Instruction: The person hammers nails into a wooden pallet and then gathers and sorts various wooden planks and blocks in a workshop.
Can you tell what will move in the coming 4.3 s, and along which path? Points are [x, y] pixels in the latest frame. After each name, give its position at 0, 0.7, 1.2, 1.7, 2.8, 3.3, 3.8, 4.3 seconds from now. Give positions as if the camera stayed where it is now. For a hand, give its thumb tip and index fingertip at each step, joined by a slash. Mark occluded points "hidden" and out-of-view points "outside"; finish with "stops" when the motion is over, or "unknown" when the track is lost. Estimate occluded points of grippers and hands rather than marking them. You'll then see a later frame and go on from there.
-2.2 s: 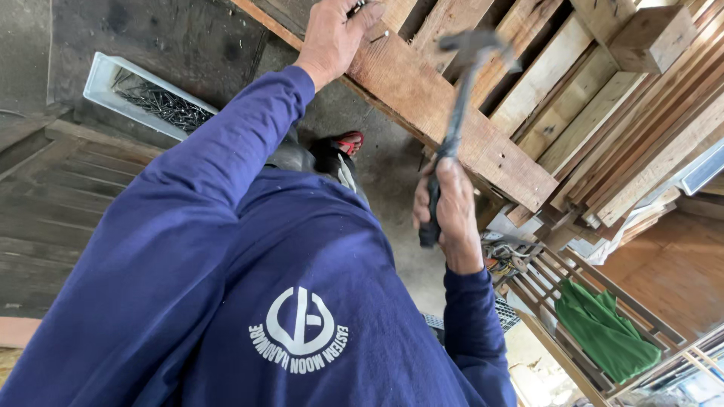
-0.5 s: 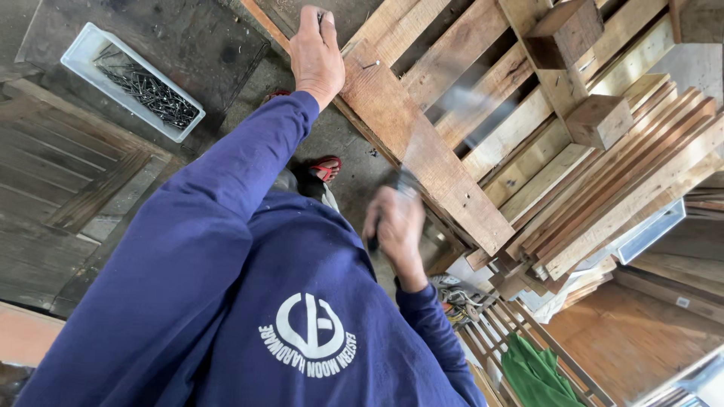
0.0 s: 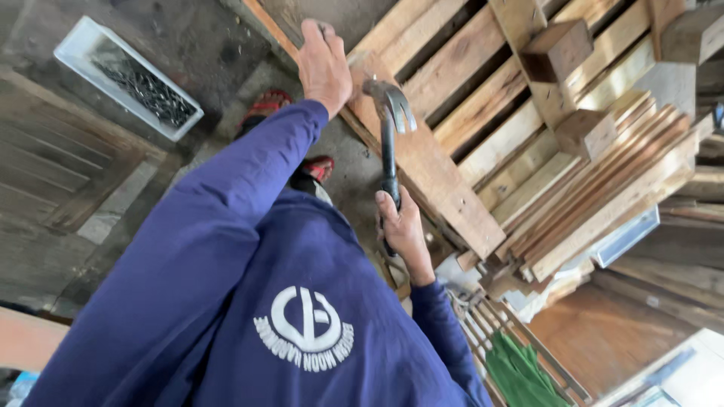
claw hammer with black handle: [388, 153] [642, 316] [471, 186] [418, 185] [421, 225] [371, 179] [365, 180] [416, 208]
handful of nails: [324, 29] [326, 21] [336, 50] [334, 83] hidden hidden hidden [426, 127]
steel nail: hidden hidden hidden [354, 55] [373, 119] stops
left hand: [332, 28]/[328, 31] [329, 30]/[325, 11] [334, 29]/[335, 31] [353, 64]/[345, 63] [370, 28]/[357, 44] [362, 28]/[356, 40] [348, 26]/[339, 34] [441, 137]/[441, 137]
right hand: [379, 190]/[381, 200] [522, 262]/[506, 238] [403, 212]/[406, 204] [374, 219]/[374, 215] [391, 239]/[374, 228] [352, 217]/[347, 224] [345, 214]/[345, 217] [386, 233]/[377, 235]

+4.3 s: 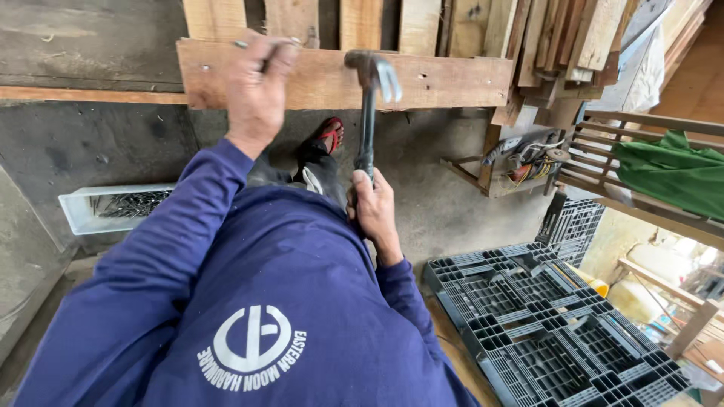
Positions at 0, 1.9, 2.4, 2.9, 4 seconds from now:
claw hammer with black handle: [368, 124] [522, 112] [480, 102] [439, 114] [517, 170]
handful of nails: [269, 57] hidden hidden [366, 64] [358, 75]
left hand: [292, 50]/[295, 48] outside outside [363, 46]/[367, 34] [375, 77]/[378, 68]
right hand: [357, 172]/[355, 179] [481, 180]/[473, 188] [447, 173]/[444, 175] [421, 167]/[421, 172] [461, 199]/[452, 185]

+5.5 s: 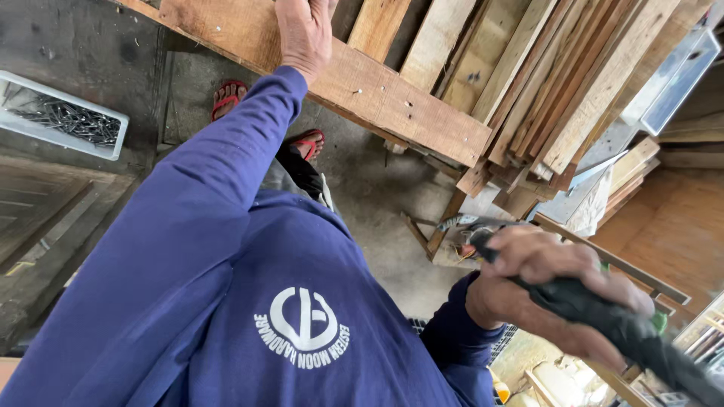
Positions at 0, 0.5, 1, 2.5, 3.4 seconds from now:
claw hammer with black handle: [622, 328] [655, 332] [472, 176] [439, 24] [439, 24]
pale wooden plank: [611, 85] [611, 85] [611, 85] outside outside
left hand: outside/[323, 6] outside/[315, 4] outside outside outside
right hand: [504, 274]/[492, 225] [482, 235]/[474, 209] [421, 205]/[415, 200] [642, 4]/[653, 7] outside

